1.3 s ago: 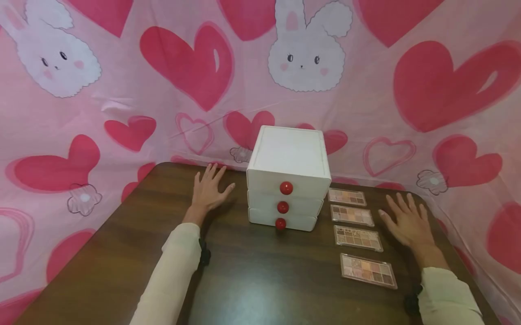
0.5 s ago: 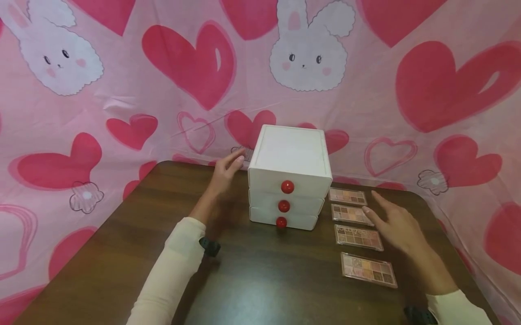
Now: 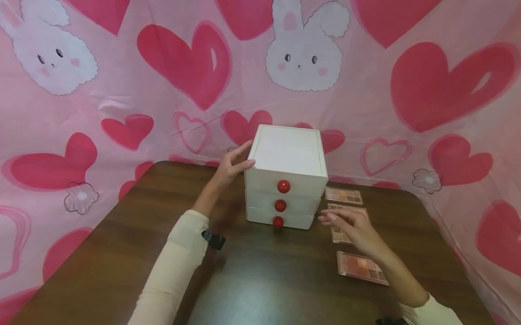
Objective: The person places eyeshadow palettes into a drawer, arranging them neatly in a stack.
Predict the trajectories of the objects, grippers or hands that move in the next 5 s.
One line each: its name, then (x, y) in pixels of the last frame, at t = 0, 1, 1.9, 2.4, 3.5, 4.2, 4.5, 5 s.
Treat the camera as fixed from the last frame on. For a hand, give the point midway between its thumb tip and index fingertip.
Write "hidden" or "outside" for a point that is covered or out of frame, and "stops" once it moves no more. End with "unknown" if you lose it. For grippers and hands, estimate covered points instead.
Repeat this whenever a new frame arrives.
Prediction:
white drawer with red knob: (285, 183) (285, 183) (284, 185) (284, 189) (283, 200) (282, 211) stops
right hand: (326, 216) (280, 187) (277, 191) (276, 200) (272, 226) (271, 246) (271, 249) (275, 253)

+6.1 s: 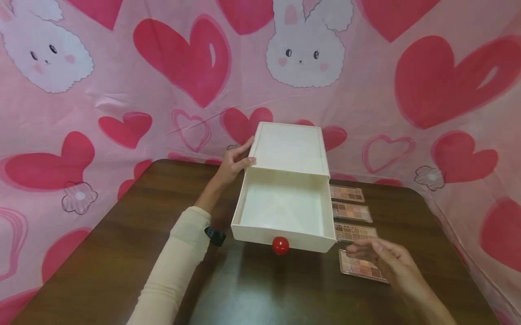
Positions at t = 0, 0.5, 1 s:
right hand: (366, 247) (377, 212) (375, 194)

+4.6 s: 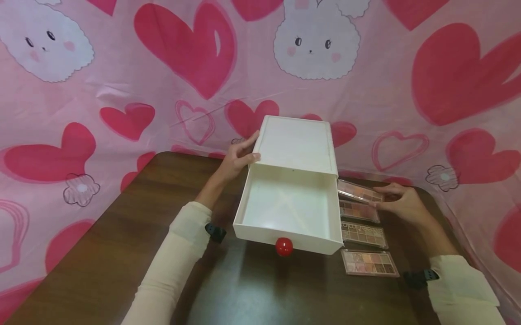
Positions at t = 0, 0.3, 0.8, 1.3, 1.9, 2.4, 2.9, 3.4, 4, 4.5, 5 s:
pink eyeshadow palette: (361, 193) (362, 196) (368, 198) (375, 200) (375, 199) (355, 202) (323, 201) (294, 200) (277, 206) stops
right hand: (378, 197) (380, 201) (388, 203) (396, 207) (399, 207) (378, 209) (346, 211) (316, 206) (291, 211) (290, 210) (293, 202)

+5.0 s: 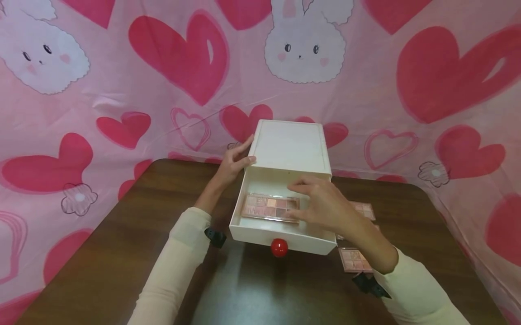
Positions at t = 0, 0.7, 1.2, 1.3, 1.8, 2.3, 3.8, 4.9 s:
right hand: (287, 202) (318, 200) (348, 202) (353, 201) (367, 201) (371, 201) (366, 213) (371, 209)

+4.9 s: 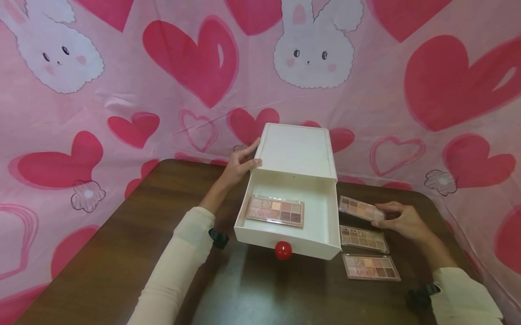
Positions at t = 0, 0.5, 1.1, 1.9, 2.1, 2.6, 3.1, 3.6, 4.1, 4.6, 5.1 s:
pink and peach eyeshadow palette: (361, 210) (363, 210) (369, 211) (380, 207) (380, 207) (363, 208) (333, 211) (309, 206) (288, 204) (282, 205) (278, 206)
right hand: (377, 215) (380, 216) (388, 218) (405, 218) (406, 219) (387, 218) (355, 220) (329, 213) (306, 209) (298, 211) (292, 211)

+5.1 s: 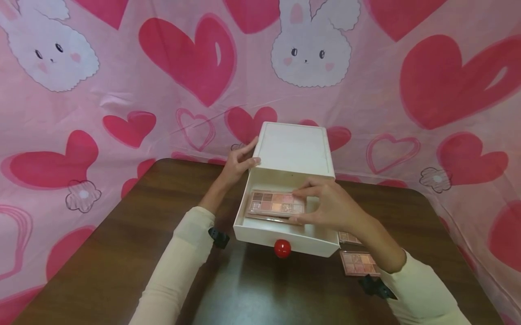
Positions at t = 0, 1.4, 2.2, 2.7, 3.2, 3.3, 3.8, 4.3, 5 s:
brown-toned eyeshadow palette: (349, 238) (349, 238) (349, 238) (349, 238) (364, 237) (364, 236) (364, 236) (366, 233) (368, 232)
right hand: (291, 209) (342, 210) (372, 233) (379, 242) (374, 241) stops

